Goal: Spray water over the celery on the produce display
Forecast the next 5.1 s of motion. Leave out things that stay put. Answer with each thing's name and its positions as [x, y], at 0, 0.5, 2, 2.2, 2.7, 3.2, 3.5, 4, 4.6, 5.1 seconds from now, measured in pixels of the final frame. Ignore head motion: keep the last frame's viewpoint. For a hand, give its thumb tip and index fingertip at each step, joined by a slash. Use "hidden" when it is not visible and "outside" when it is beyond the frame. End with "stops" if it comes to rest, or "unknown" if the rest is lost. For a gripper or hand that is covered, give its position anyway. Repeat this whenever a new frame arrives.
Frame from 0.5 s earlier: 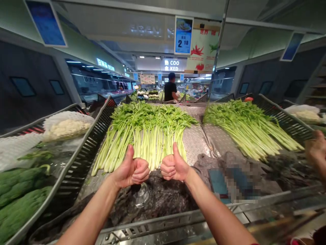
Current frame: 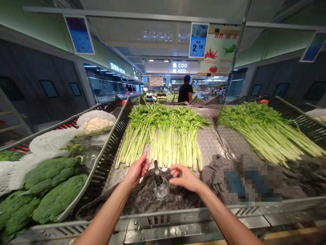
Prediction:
clear spray bottle with black trigger head: [160, 184] [164, 185] [186, 152] [186, 157] [188, 160] [184, 160] [175, 163] [160, 165] [154, 169] [164, 166]
left hand: [148, 154]/[150, 166] [158, 177]/[159, 177] [167, 124]/[172, 124] [167, 129]/[171, 128] [162, 128]/[168, 126] [152, 127]/[158, 125] [142, 125]/[149, 123] [124, 124]/[133, 122] [118, 123]/[127, 120] [125, 126]/[134, 124]
right hand: [169, 181]/[169, 171] [159, 174]/[160, 166] [186, 136]/[185, 136] [184, 140]/[183, 137] [186, 144]/[185, 141] [181, 143]/[180, 140] [170, 147]/[169, 143] [152, 150]/[151, 144] [145, 152]/[144, 149] [156, 148]/[156, 147]

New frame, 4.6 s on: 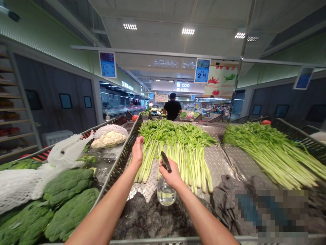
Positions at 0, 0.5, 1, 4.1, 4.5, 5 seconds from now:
clear spray bottle with black trigger head: [166, 186] [176, 183] [190, 184] [268, 230] [214, 204] [180, 205]
left hand: [138, 138]/[144, 136] [143, 141]/[149, 140] [157, 141]/[162, 140] outside/[271, 212] [218, 215]/[208, 180] [191, 190]/[188, 182]
right hand: [161, 167]/[159, 164] [171, 164]/[170, 163] [185, 166]/[184, 164] unknown

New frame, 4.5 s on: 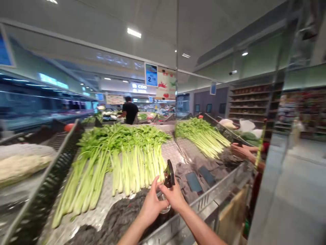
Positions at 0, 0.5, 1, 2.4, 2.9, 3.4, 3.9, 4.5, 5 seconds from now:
clear spray bottle with black trigger head: [166, 194] [133, 213] [87, 227] [95, 209] [108, 208] [120, 200] [131, 196] [143, 194] [147, 193]
left hand: [168, 201]/[161, 175] [143, 192]/[142, 185] [90, 202]/[90, 198] [99, 185]/[101, 183] [114, 185]/[115, 183] [124, 178]/[126, 176] [135, 175]/[137, 173] [147, 173]/[149, 172] [151, 174]/[153, 169]
right hand: [162, 186]/[164, 175] [127, 211]/[131, 180] [150, 169]/[152, 165] [153, 159]/[153, 155] [154, 159]/[154, 154] [158, 159]/[157, 154] [161, 157]/[161, 153] [165, 155]/[165, 151] [165, 155]/[166, 151]

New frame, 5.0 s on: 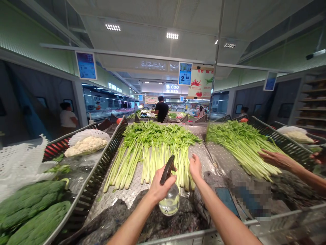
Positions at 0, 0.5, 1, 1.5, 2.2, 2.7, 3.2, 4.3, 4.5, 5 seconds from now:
clear spray bottle with black trigger head: [169, 194] [172, 193] [158, 188] [125, 186] [98, 194] [93, 196] [98, 194] [151, 189] [146, 193] [147, 191]
left hand: [175, 176]/[177, 171] [179, 175]/[181, 172] [164, 169]/[166, 168] [131, 165]/[134, 163] [106, 172]/[109, 172] [101, 174]/[104, 174] [105, 172]/[109, 170] [113, 155]/[115, 154] [112, 151]/[114, 148] [113, 143]/[115, 137]
right hand: [192, 158]/[193, 154] [193, 157]/[194, 152] [189, 156]/[191, 151] [177, 154]/[179, 148] [163, 156]/[166, 150] [160, 156]/[162, 150] [176, 143]/[181, 138] [148, 169]/[147, 165] [143, 173]/[141, 169] [145, 175]/[142, 170]

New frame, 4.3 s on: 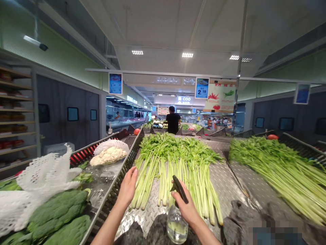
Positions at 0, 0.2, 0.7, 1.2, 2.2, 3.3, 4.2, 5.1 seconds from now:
clear spray bottle with black trigger head: [177, 218] [173, 222] [175, 220] [193, 213] [219, 216] [214, 222] [173, 227] [176, 221]
left hand: [138, 170]/[138, 168] [137, 165]/[137, 161] [139, 157]/[140, 151] [144, 157]/[146, 150] [152, 160]/[154, 154] [156, 163]/[157, 157] [132, 159]/[135, 154] [144, 164]/[146, 157]
right hand: [173, 191]/[170, 185] [168, 196]/[165, 190] [171, 199]/[167, 192] [188, 190]/[186, 185] [216, 193]/[213, 187] [210, 197]/[206, 190] [168, 203]/[165, 197] [171, 195]/[169, 191]

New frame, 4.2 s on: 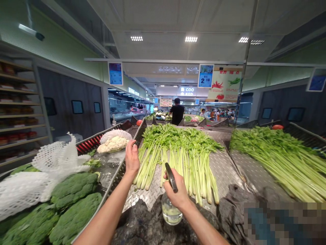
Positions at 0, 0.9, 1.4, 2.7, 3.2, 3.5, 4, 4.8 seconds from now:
clear spray bottle with black trigger head: [172, 201] [174, 197] [182, 201] [216, 194] [225, 187] [224, 191] [222, 184] [198, 176]
left hand: [134, 145]/[137, 141] [146, 150]/[147, 144] [152, 155]/[154, 148] [162, 153]/[163, 146] [167, 151]/[167, 144] [164, 148]/[164, 142] [157, 145]/[157, 139] [147, 143]/[149, 138]
right hand: [168, 183]/[165, 178] [171, 177]/[169, 174] [179, 180]/[177, 176] [213, 173]/[211, 171] [223, 168]/[220, 166] [222, 170]/[221, 169] [220, 165]/[219, 163] [196, 160]/[195, 158]

